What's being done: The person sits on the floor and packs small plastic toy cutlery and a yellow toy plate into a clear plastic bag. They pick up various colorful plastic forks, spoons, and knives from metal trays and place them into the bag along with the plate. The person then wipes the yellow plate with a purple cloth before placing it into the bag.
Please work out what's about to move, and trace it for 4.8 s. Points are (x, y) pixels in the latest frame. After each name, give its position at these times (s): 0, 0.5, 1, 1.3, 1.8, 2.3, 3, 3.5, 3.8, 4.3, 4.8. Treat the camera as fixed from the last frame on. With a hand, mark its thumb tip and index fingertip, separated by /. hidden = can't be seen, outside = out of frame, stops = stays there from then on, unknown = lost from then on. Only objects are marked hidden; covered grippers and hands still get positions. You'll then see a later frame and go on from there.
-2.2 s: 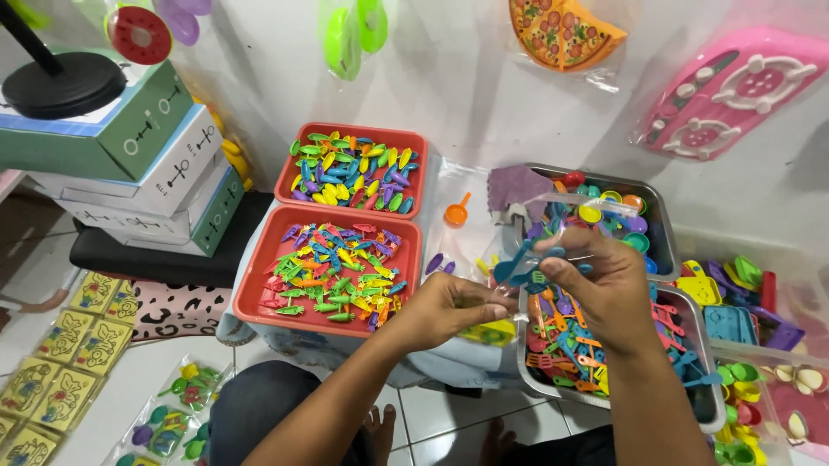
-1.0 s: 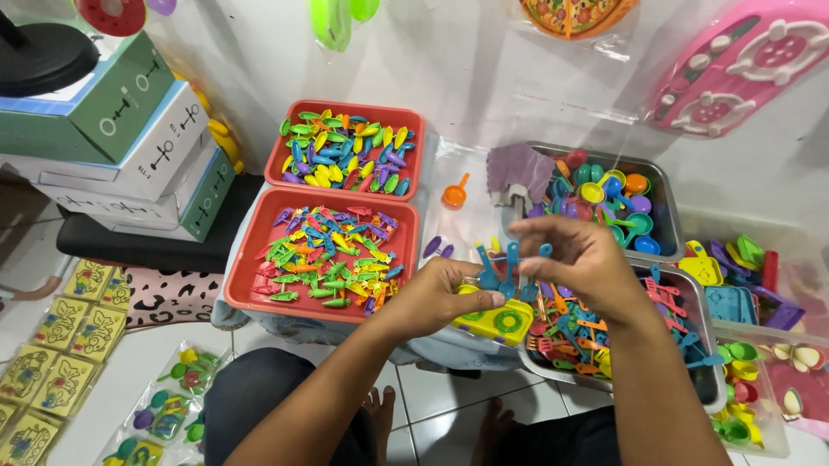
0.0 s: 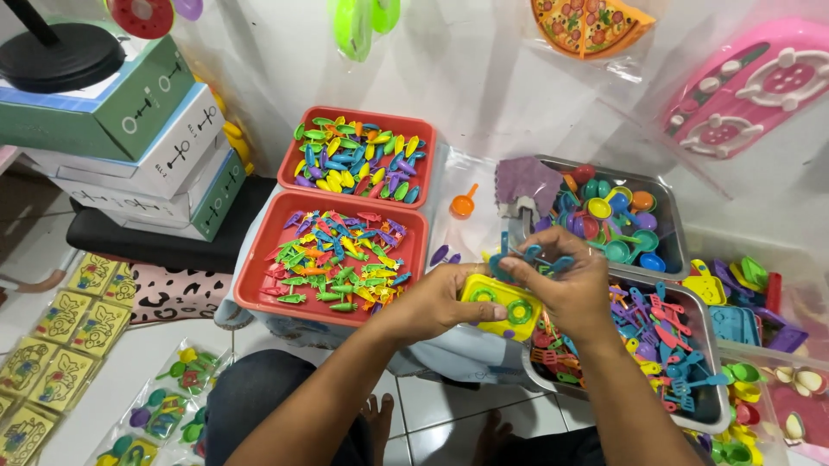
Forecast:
clear plastic bag: (589, 207) (559, 202) (573, 200) (572, 201) (573, 198) (572, 231) (565, 227) (557, 219) (542, 221) (538, 221) (488, 266)
yellow toy stove plate: (501, 307) (498, 308) (500, 310) (498, 306) (498, 303) (498, 306) (512, 293) (509, 291) (504, 279) (503, 284) (485, 351)
blue toy cutlery bunch: (521, 263) (510, 271) (500, 269) (502, 268) (505, 266) (500, 271) (514, 262) (517, 262) (510, 275) (498, 301) (484, 329)
left hand: (499, 320)/(507, 293) (501, 317)/(499, 302) (502, 320)/(505, 302) (497, 316)/(503, 298) (500, 317)/(508, 297) (499, 319)/(509, 294) (504, 319)/(510, 300) (496, 312)/(505, 291) (496, 305)/(502, 280) (492, 304)/(502, 274) (480, 265)/(497, 225)
right hand: (504, 268)/(521, 256) (528, 264)/(532, 234) (516, 266)/(519, 253) (551, 260)/(547, 248) (559, 249)/(555, 240) (522, 268)/(523, 271) (542, 256)/(547, 243) (560, 249)/(562, 215) (549, 258)/(550, 239) (554, 249)/(554, 232) (503, 291)/(484, 291)

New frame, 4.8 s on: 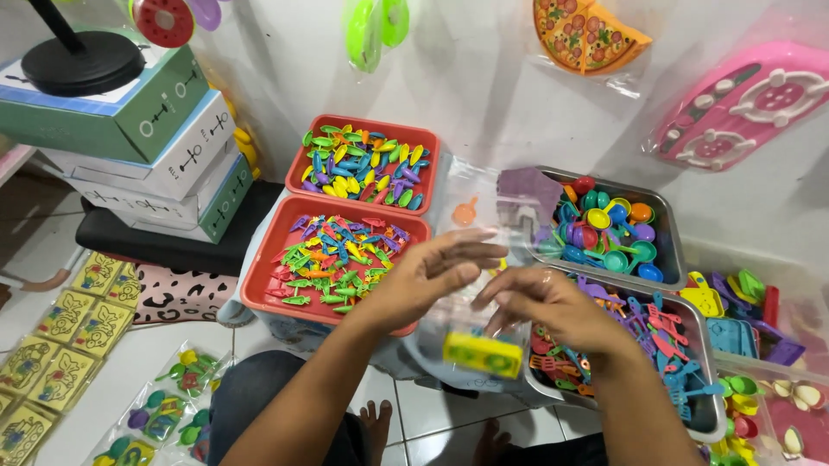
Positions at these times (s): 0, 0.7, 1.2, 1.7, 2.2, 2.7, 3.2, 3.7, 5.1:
clear plastic bag: (486, 272) (470, 263) (448, 270) (446, 265) (462, 280) (480, 290) (476, 298) (481, 305) (491, 270)
yellow toy stove plate: (482, 355) (452, 349) (438, 347) (441, 344) (446, 350) (457, 345) (457, 351) (458, 355) (469, 341)
blue toy cutlery bunch: (482, 333) (450, 328) (435, 324) (439, 323) (447, 333) (459, 331) hidden hidden hidden
pair of purple toy eggplants: (445, 263) (445, 263) (445, 263) (497, 259) (582, 251) (555, 262) (545, 263) (535, 266) (511, 253)
left hand: (478, 269)/(495, 232) (452, 249)/(463, 235) (445, 245)/(455, 230) (447, 244)/(462, 231) (489, 272)/(499, 259) (494, 273)/(507, 265) (506, 296)/(515, 284) (508, 308)/(516, 290) (505, 315)/(514, 286)
right hand: (500, 296)/(482, 296) (532, 244)/(533, 227) (473, 271)/(456, 244) (463, 261)/(465, 229) (603, 261)/(597, 229) (572, 275)/(566, 249) (563, 275)/(563, 248) (549, 277)/(545, 250) (530, 269)/(527, 253)

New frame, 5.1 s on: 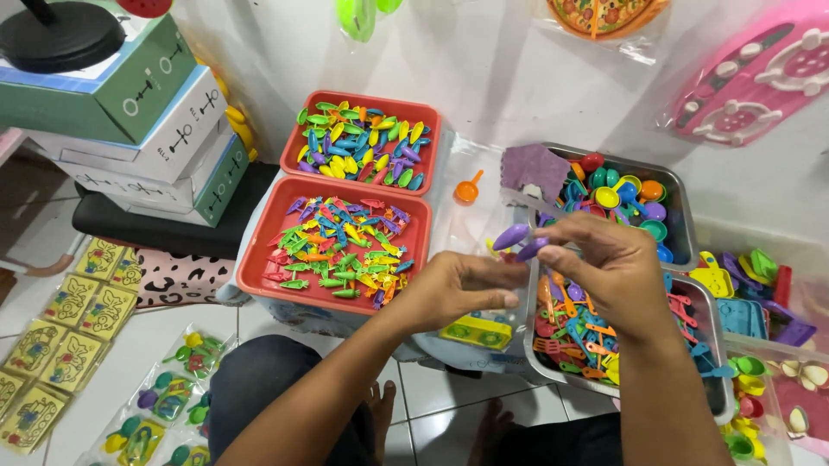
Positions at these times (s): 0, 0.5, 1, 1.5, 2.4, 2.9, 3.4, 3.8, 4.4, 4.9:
clear plastic bag: (499, 259) (523, 242) (535, 227) (545, 206) (561, 172) (531, 193) (541, 171) (521, 197) (554, 201) (537, 184)
yellow toy stove plate: (475, 333) (489, 328) (498, 318) (501, 317) (499, 295) stops
pair of purple toy eggplants: (521, 242) (505, 266) (511, 269) (510, 263) (509, 271) (508, 272) (519, 257) (509, 265) (501, 277) (499, 275)
left hand: (513, 305)/(522, 275) (516, 304)/(524, 288) (508, 304)/(522, 290) (508, 307)/(519, 294) (503, 311)/(513, 279) (502, 314)/(510, 287) (506, 303)/(511, 275) (502, 309)/(506, 286) (506, 316)/(516, 287) (502, 313)/(512, 280)
right hand: (540, 257)/(538, 241) (532, 251)/(525, 234) (525, 254)/(517, 235) (512, 267)/(502, 229) (534, 272)/(528, 250) (517, 273)/(516, 251) (540, 246)/(538, 235) (526, 255)/(523, 243) (517, 269)/(517, 257) (519, 259)/(516, 240)

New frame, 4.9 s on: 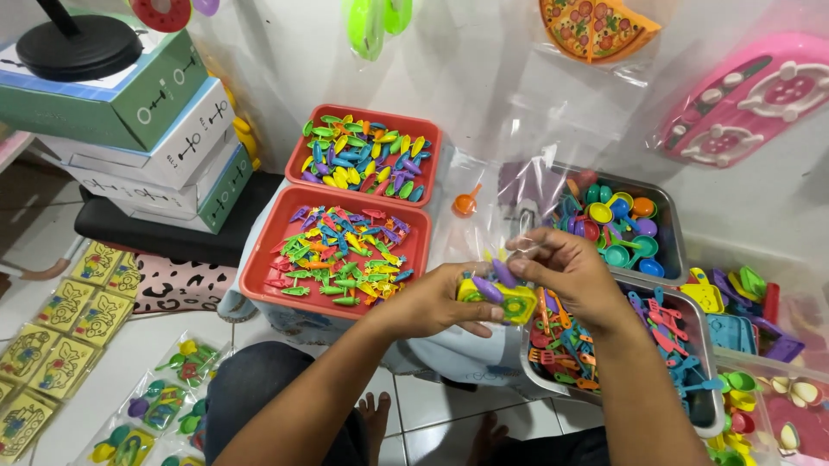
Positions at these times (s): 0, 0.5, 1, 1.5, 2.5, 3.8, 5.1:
clear plastic bag: (534, 194) (533, 191) (551, 177) (565, 182) (548, 173) (488, 230) (430, 257)
yellow toy stove plate: (497, 299) (497, 292) (498, 290) (498, 290) (495, 279) (495, 312) (425, 309)
pair of purple toy eggplants: (496, 281) (491, 275) (498, 270) (492, 275) (492, 274) (481, 329) (414, 327)
left hand: (498, 318)/(509, 286) (497, 292)/(503, 275) (500, 297)/(508, 277) (498, 288)/(505, 279) (501, 303)/(501, 278) (473, 315)/(487, 268) (437, 226)/(446, 218)
right hand: (516, 266)/(513, 247) (520, 261)/(524, 248) (524, 257)/(522, 244) (513, 270)/(521, 258) (515, 260)/(518, 246) (517, 271)/(499, 265) (487, 259)/(492, 254)

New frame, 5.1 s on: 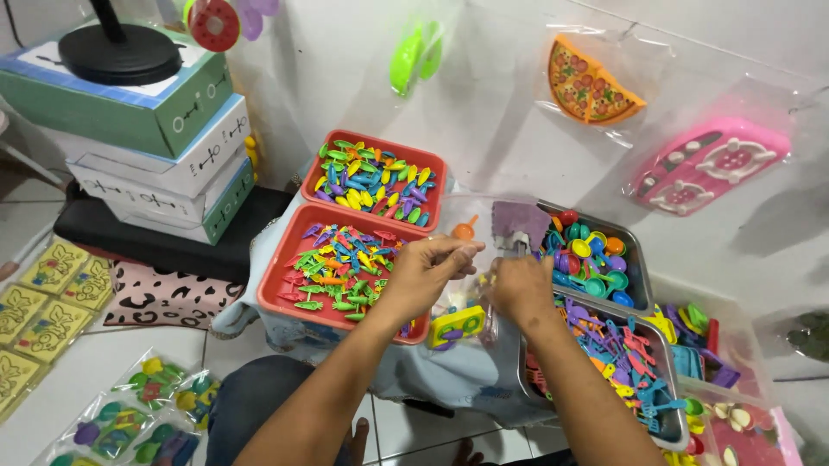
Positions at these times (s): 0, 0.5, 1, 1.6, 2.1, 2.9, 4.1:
clear plastic bag: (464, 278) (462, 286) (475, 288) (542, 299) (550, 299) (544, 294) (528, 284)
yellow toy stove plate: (457, 325) (456, 331) (470, 327) (524, 319) (529, 321) (524, 326) (503, 341)
pair of small yellow toy pieces: hidden hidden (588, 244) (593, 274) (590, 271) (556, 288) (546, 277)
left hand: (472, 251)/(478, 245) (470, 253)/(478, 248) (488, 259)/(496, 248) (538, 300)/(549, 292) (540, 309)/(548, 304) (534, 307)/(544, 303) (529, 307)/(532, 301)
right hand: (493, 286)/(496, 281) (493, 290)/(486, 273) (600, 254)/(609, 235) (601, 286)/(617, 271) (600, 282)/(613, 273) (575, 288)/(577, 281) (557, 286)/(566, 265)

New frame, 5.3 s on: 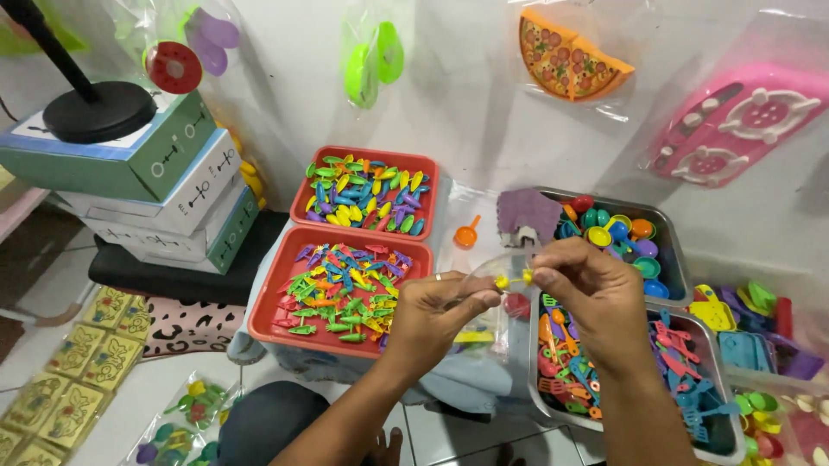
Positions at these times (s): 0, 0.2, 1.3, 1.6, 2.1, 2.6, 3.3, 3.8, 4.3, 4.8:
clear plastic bag: (495, 291) (494, 284) (516, 261) (536, 247) (552, 228) (549, 220) (536, 200) (521, 196) (535, 186) (560, 200)
yellow toy stove plate: (474, 337) (470, 337) (496, 331) (490, 337) (492, 335) (494, 333) (487, 319) (485, 315) (482, 305) (484, 301)
pair of purple toy eggplants: hidden hidden (472, 341) (461, 346) (467, 342) (471, 344) (469, 335) (466, 330) (471, 313) (470, 302)
pair of small yellow toy pieces: (514, 280) (506, 279) (524, 276) (505, 300) (515, 279) (509, 306) (502, 289) (495, 290) stops
left hand: (497, 299)/(499, 288) (491, 298)/(493, 285) (496, 321)/(501, 309) (494, 320)/(495, 312) (495, 323)/(501, 309) (496, 333)/(502, 308) (489, 319)/(488, 292) (485, 316)/(483, 285) (475, 331)/(485, 261) (477, 320)/(483, 261)
right hand: (538, 273)/(535, 258) (522, 282)/(521, 268) (545, 269)/(545, 262) (518, 288)/(516, 277) (511, 290)/(510, 286) (514, 293)/(508, 266) (505, 298)/(503, 287) (517, 269)/(509, 279) (521, 276)/(510, 258) (503, 289)/(499, 272)

